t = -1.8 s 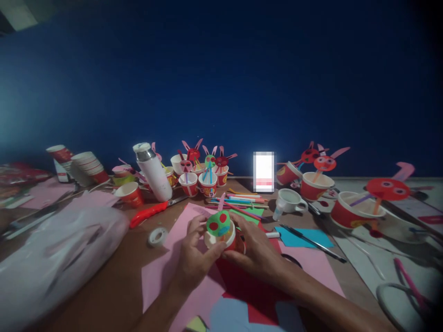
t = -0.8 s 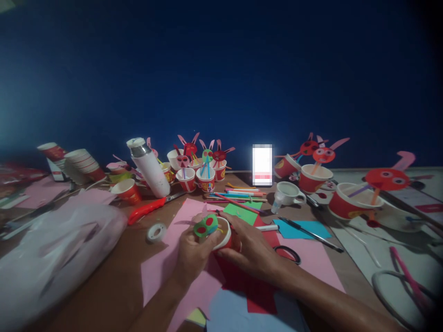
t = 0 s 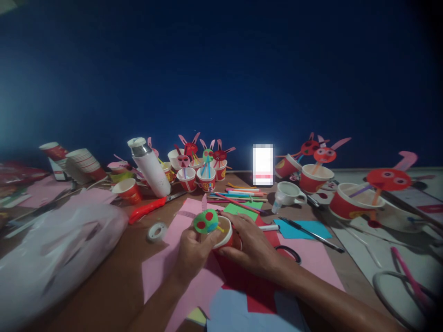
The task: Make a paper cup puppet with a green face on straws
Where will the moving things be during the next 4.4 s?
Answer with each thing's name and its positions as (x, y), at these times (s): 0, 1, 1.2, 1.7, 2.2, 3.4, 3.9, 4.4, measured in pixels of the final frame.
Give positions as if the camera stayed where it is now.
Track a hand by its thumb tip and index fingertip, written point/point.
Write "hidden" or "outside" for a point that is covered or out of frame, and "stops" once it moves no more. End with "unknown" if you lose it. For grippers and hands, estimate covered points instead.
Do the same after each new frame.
red paper cup puppet with green face: (217, 233) (226, 220) (226, 220) (229, 217) (228, 215) (223, 214) (225, 215) (221, 218)
left hand: (220, 229)/(220, 225) (216, 230)/(214, 229) (218, 233)/(214, 233) (217, 229)/(215, 232) (218, 224)/(215, 210) (214, 208)/(215, 192) (216, 208)/(216, 193) (220, 211)/(219, 197)
right hand: (222, 248)/(218, 216) (230, 230)/(230, 200) (233, 230)/(232, 199) (235, 226)/(234, 197) (233, 225)/(234, 195) (257, 215)/(252, 206) (249, 228)/(244, 231) (258, 223)/(251, 221)

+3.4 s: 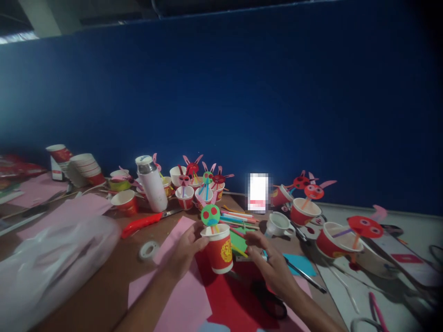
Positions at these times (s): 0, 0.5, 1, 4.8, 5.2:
red paper cup puppet with green face: (217, 243) (219, 245) (215, 246) (200, 234) (187, 219)
black-handled scissors: (264, 296) hidden hidden (252, 276) (259, 278)
left hand: (210, 237)/(211, 219) (212, 237)/(213, 219) (215, 241)/(215, 223) (206, 238)/(195, 217) (192, 224)/(183, 207)
right hand: (249, 248)/(245, 236) (240, 259)/(235, 261) (249, 255)/(243, 251) (272, 294)/(258, 279) (278, 293)/(266, 282)

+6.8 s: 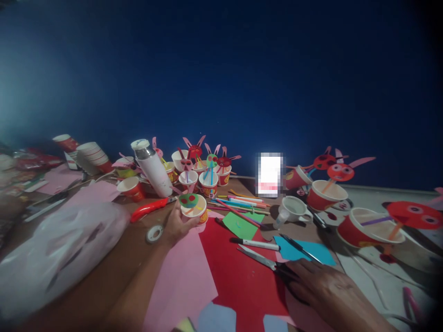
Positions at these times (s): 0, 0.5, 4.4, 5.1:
red paper cup puppet with green face: (194, 208) (172, 193) (193, 200) (193, 200)
left hand: (203, 215)/(195, 202) (179, 199)/(169, 186) unknown

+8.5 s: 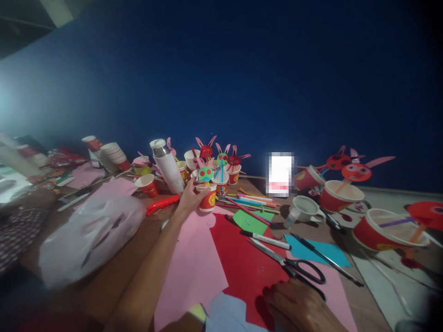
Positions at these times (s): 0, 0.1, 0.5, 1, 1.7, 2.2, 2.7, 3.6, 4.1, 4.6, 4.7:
pale blue paper sheet: (228, 315) (228, 315) (228, 315) (228, 315) (252, 331) (260, 314) (266, 294) (279, 300) (274, 295) (270, 284) (264, 285)
pink paper sheet: (190, 267) (190, 267) (190, 267) (190, 267) (190, 267) (179, 271) (190, 259) stops

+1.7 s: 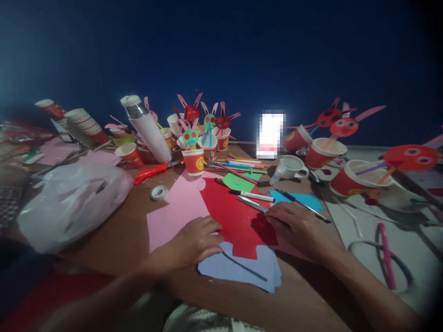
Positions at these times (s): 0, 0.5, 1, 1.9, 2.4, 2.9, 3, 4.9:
pale blue paper sheet: (237, 263) (244, 250) (248, 234) (260, 238) (256, 236) (253, 228) (248, 229) hidden
black pen: (302, 205) (302, 205) (302, 205) (302, 205) (302, 205) (302, 205) (302, 205) (265, 244)
pink paper sheet: (177, 214) (165, 223) (174, 210) stops
left hand: (221, 250)/(224, 242) (224, 242)/(228, 244) (189, 213)/(192, 220) (231, 255)/(232, 252) (234, 254)/(233, 245) (227, 211)/(229, 210) (222, 211)/(223, 216) unknown
right hand: (271, 217)/(266, 218) (273, 216)/(268, 216) (270, 220)/(263, 224) (287, 201)/(260, 200) (271, 217)/(262, 218) (278, 211)/(266, 214) (283, 206)/(270, 207) (267, 240)/(257, 231)

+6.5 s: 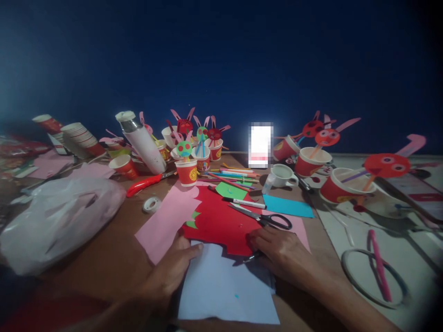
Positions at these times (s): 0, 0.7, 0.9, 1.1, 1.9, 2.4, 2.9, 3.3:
black pen: (251, 258) (250, 256) (258, 244) (289, 212) (297, 206) (281, 228) (246, 238) (247, 235)
small turquoise paper piece: (288, 207) (288, 207) (288, 207) (288, 207) (274, 203) (239, 212) (216, 230) (221, 230)
right hand: (261, 247)/(254, 249) (257, 252)/(251, 250) (263, 240)/(256, 239) (283, 211)/(279, 207) (296, 208)/(294, 205) (270, 226)/(263, 216) (249, 241)/(244, 226) (259, 236)/(247, 227)

